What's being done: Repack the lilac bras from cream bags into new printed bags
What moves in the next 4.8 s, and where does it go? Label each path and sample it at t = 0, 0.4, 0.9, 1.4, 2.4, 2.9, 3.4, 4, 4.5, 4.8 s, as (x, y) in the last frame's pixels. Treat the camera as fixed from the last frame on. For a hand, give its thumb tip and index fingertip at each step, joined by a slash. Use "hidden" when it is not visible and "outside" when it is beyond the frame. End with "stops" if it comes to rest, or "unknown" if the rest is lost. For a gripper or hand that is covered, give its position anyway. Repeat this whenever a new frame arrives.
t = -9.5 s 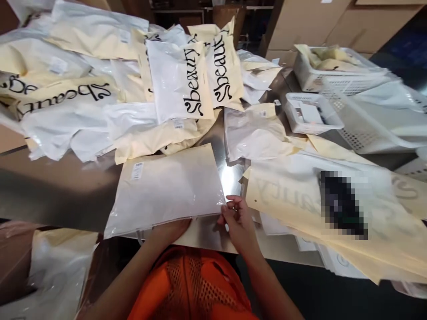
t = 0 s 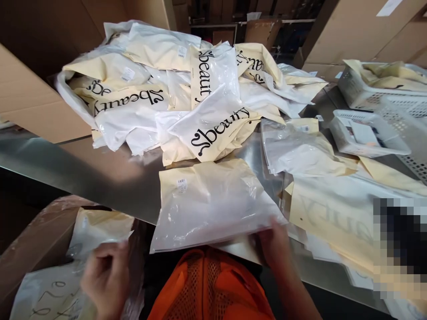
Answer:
cream zip bag with frosted back and small label: (212, 204) (226, 210) (233, 201) (230, 201) (221, 205) (224, 199) (212, 217) stops
lilac bra: hidden hidden (219, 204) (238, 211) (217, 228) (226, 249) (248, 215) (206, 213) (213, 177) (179, 176)
left hand: (137, 240)/(131, 250) (194, 215)/(197, 224) (199, 185)/(197, 196) (199, 181)/(196, 190) unknown
right hand: (258, 212)/(256, 208) (261, 208)/(273, 198) (236, 219)/(219, 211) (200, 209)/(193, 213) (232, 247)/(217, 229) (270, 252)/(254, 235) (238, 264)/(233, 253) (235, 204)/(227, 202) (227, 230)/(229, 221) (225, 239)/(224, 243)

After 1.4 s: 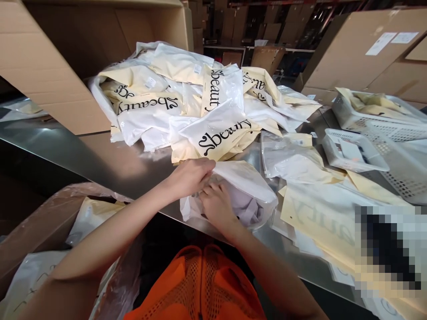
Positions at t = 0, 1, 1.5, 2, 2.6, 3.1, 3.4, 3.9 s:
cream zip bag with frosted back and small label: (230, 194) (222, 199) (225, 193) (212, 211) (215, 207) stops
lilac bra: (237, 203) (218, 216) (226, 225) (245, 202) (209, 202) (218, 172) (188, 169) (179, 181)
right hand: (204, 199)/(198, 201) (229, 233)/(217, 216) (261, 228)/(249, 212) (235, 240)/(231, 231) (235, 195)/(228, 193) (226, 220)/(228, 214) (225, 222)/(223, 229) (212, 210)/(214, 198)

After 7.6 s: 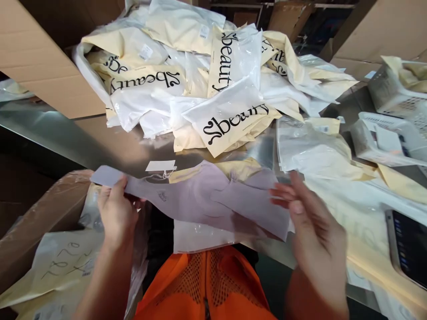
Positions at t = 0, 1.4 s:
cream zip bag with frosted back and small label: (210, 227) (204, 206)
lilac bra: (207, 200) (343, 177)
left hand: (132, 170)/(130, 174) (203, 238)/(219, 230)
right hand: (284, 204)/(288, 175) (323, 138)/(287, 149)

